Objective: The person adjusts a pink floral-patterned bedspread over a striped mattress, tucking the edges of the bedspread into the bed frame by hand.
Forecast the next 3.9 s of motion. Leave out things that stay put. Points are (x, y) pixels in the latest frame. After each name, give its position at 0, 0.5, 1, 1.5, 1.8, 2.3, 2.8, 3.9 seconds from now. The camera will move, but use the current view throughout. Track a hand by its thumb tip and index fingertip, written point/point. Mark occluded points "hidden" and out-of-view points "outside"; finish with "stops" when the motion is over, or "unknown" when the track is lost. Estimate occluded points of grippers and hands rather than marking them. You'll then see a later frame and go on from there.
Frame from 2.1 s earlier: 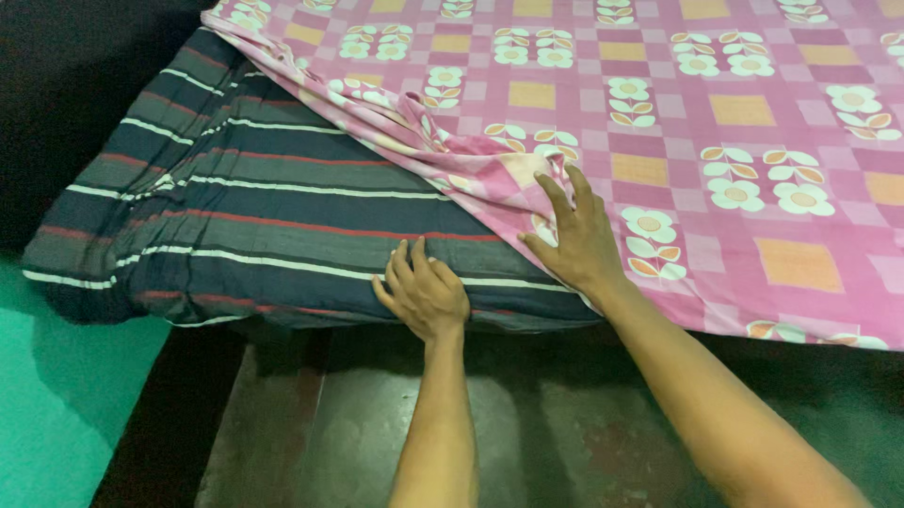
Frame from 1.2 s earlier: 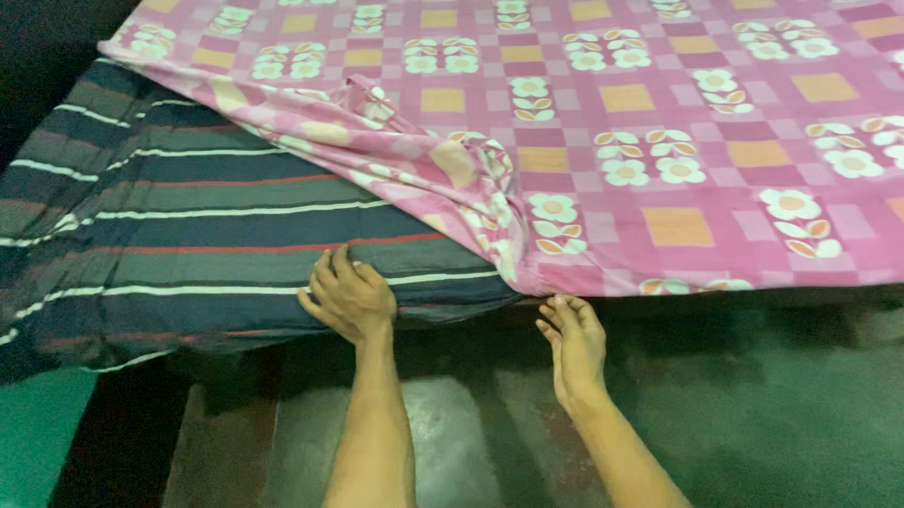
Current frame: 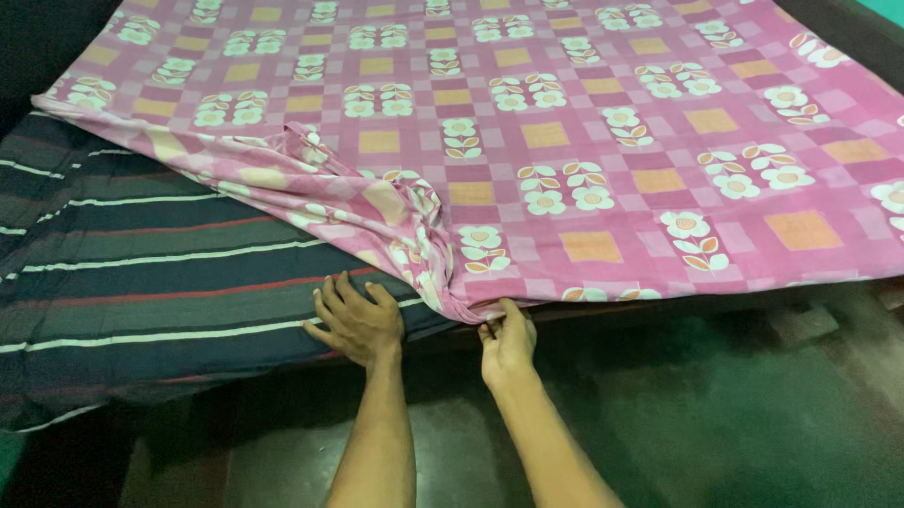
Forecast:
pink floral bedspread: (463, 134) (462, 134) (452, 136) (444, 133) (449, 137) (453, 137) (465, 140) (462, 146)
left hand: (369, 285)/(342, 275) (368, 282)/(342, 273) (361, 284)/(335, 275) (358, 287)/(331, 276) (358, 289)/(330, 279) (358, 291)/(330, 280) (359, 293)/(334, 282) (351, 324)/(336, 314)
right hand: (502, 300)/(508, 300) (499, 303)/(498, 304) (518, 310)/(510, 306) (438, 320)/(436, 269) (444, 269)/(439, 249) (469, 270)/(471, 234) (560, 315)/(554, 259) (575, 323)/(579, 262)

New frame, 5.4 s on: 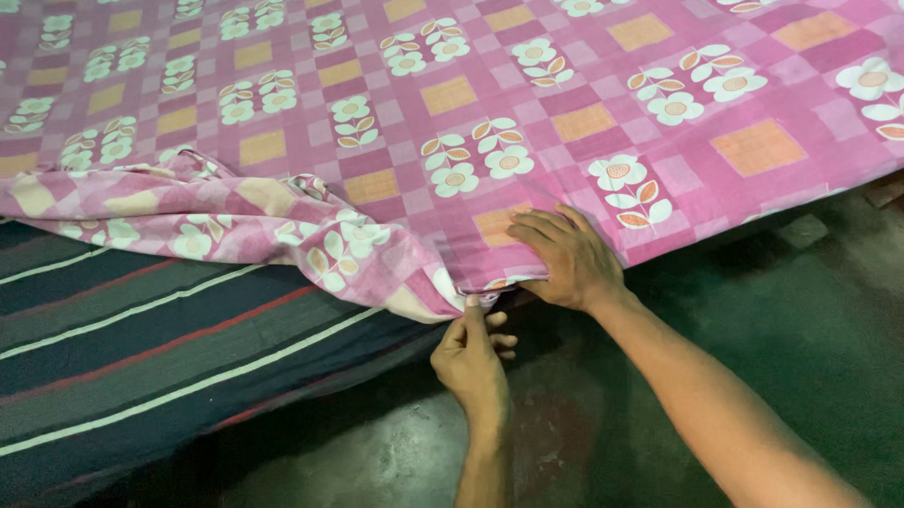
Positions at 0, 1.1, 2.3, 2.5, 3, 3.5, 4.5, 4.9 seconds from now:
pink floral bedspread: (370, 121) (367, 132) (363, 123) (358, 122) (346, 119) (341, 126) (396, 108) (398, 110)
left hand: (468, 302)/(491, 310) (421, 287)/(394, 271) (445, 265)/(413, 245) (441, 261)/(410, 238) (443, 258)/(423, 236) (451, 249)/(425, 208) (456, 249)/(431, 229) (457, 249)/(429, 230)
right hand: (515, 284)/(512, 229) (504, 296)/(508, 236) (480, 278)/(471, 251) (475, 270)/(457, 235) (392, 239)/(386, 213) (440, 230)/(423, 192) (525, 266)/(521, 266) (519, 271)/(514, 252)

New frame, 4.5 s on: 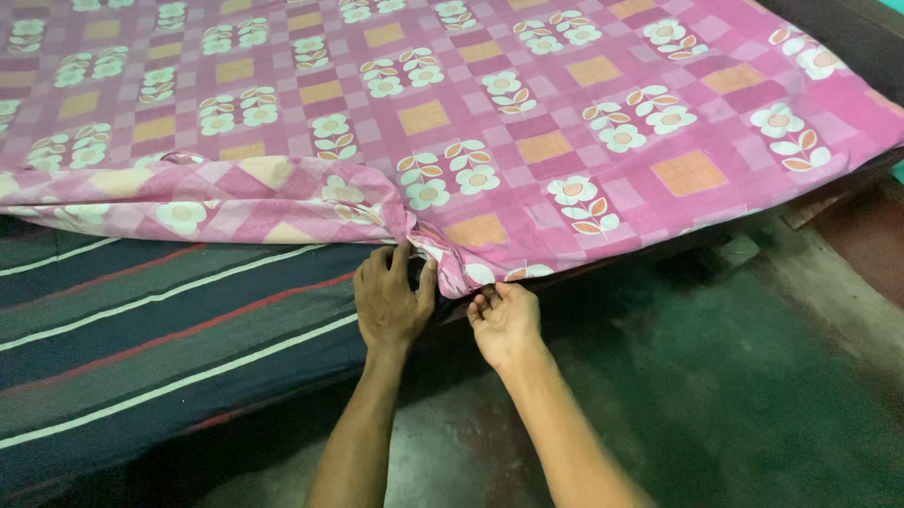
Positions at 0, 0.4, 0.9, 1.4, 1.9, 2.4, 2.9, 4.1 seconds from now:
left hand: (432, 264)/(408, 243) (433, 263)/(406, 244) (431, 263)/(404, 245) (431, 262)/(402, 245) (423, 263)/(405, 247) (429, 270)/(408, 254) (414, 272)/(395, 259) (406, 277)/(383, 261)
right hand: (498, 286)/(494, 285) (492, 289)/(488, 271) (497, 294)/(498, 285) (517, 278)/(511, 271) (491, 202)/(474, 200) (466, 245)/(462, 243) (509, 273)/(506, 247) (530, 234)/(515, 244)

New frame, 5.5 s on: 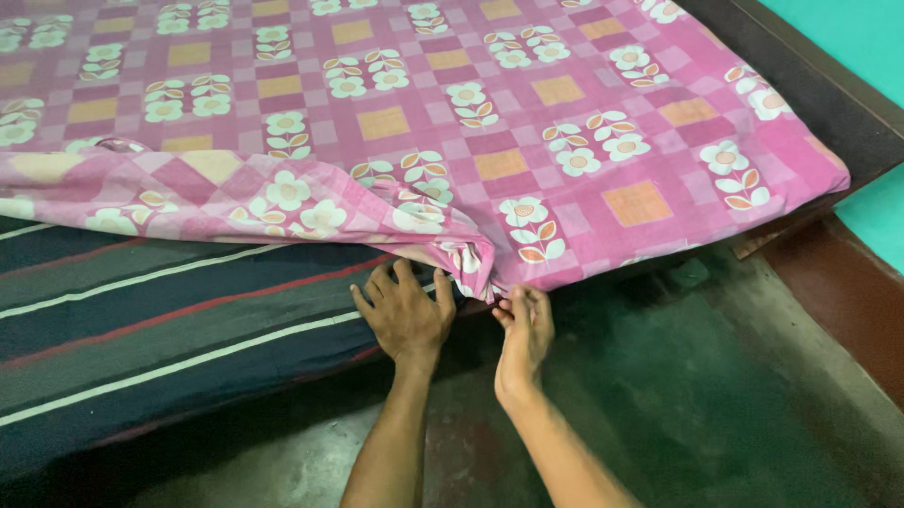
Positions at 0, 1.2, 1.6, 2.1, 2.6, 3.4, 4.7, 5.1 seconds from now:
pink floral bedspread: (353, 127) (351, 121) (357, 121) (369, 129) (374, 132) (377, 124) (393, 133) (387, 131)
left hand: (439, 271)/(402, 265) (432, 273)/(403, 272) (433, 276)/(402, 274) (439, 275)/(404, 269) (434, 284)/(401, 272) stops
right hand: (518, 293)/(513, 288) (515, 286)/(515, 289) (528, 301)/(513, 297) (544, 295)/(540, 293) (486, 287)/(505, 257) (480, 220)/(479, 208) (480, 213)/(476, 211) (478, 208)/(472, 209)

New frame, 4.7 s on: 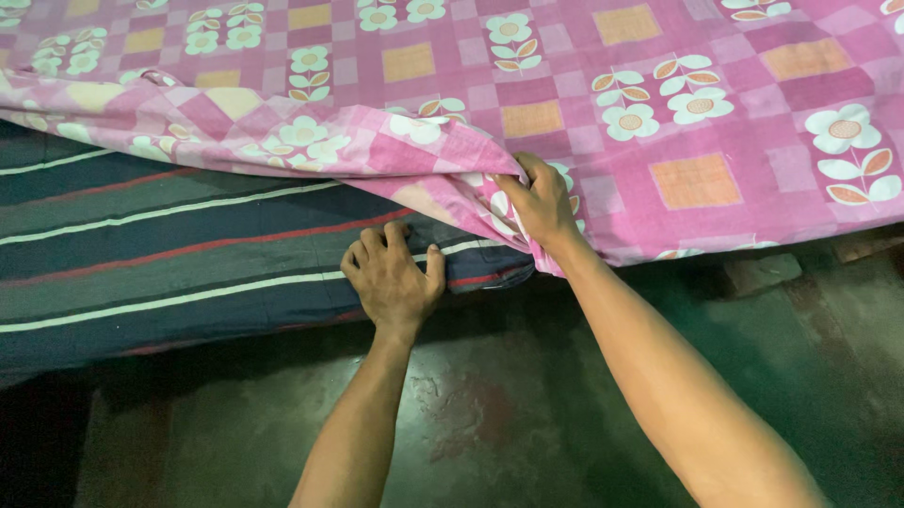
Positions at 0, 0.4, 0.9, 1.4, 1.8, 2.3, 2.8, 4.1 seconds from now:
pink floral bedspread: (403, 71) (395, 68) (396, 64) (391, 66) (385, 66) (380, 65) (378, 64) (421, 58)
left hand: (435, 247)/(402, 231) (435, 245)/(402, 229) (433, 244)/(400, 230) (429, 246)/(397, 232) (429, 244)/(399, 203) (434, 244)/(405, 202) stops
right hand: (496, 172)/(497, 168) (493, 166)/(491, 166) (495, 165)/(499, 179) (496, 167)/(505, 179) (497, 167)/(507, 119) (457, 205)/(456, 185) (467, 190)/(464, 164) (591, 246)/(584, 250)

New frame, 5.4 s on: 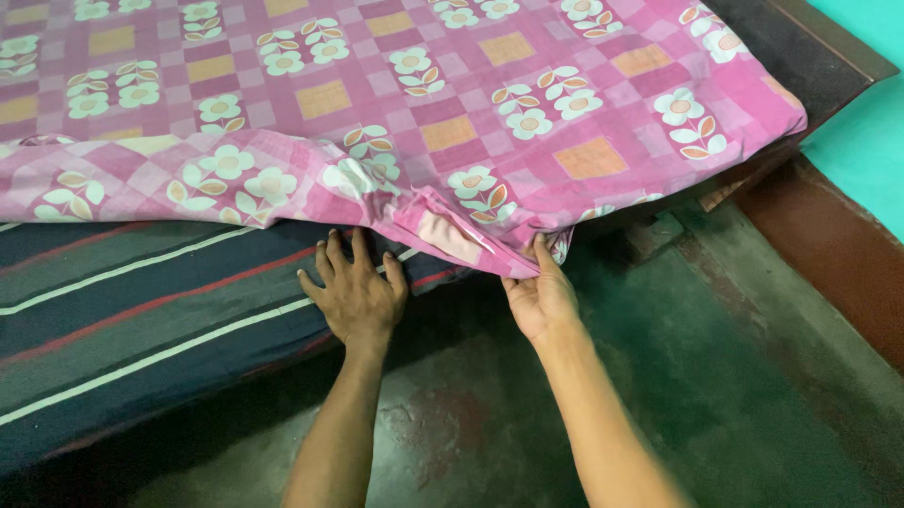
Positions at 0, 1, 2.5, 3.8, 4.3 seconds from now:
pink floral bedspread: (345, 99) (335, 102) (302, 91) (356, 90) (361, 95)
left hand: (389, 257)/(355, 229) (390, 259)/(357, 228) (395, 263)/(353, 234) (476, 213)/(447, 181) (478, 212)/(442, 190)
right hand: (541, 234)/(535, 233) (505, 147)/(489, 152) (471, 232)/(494, 173) (488, 246)/(480, 190) (570, 232)/(576, 220)

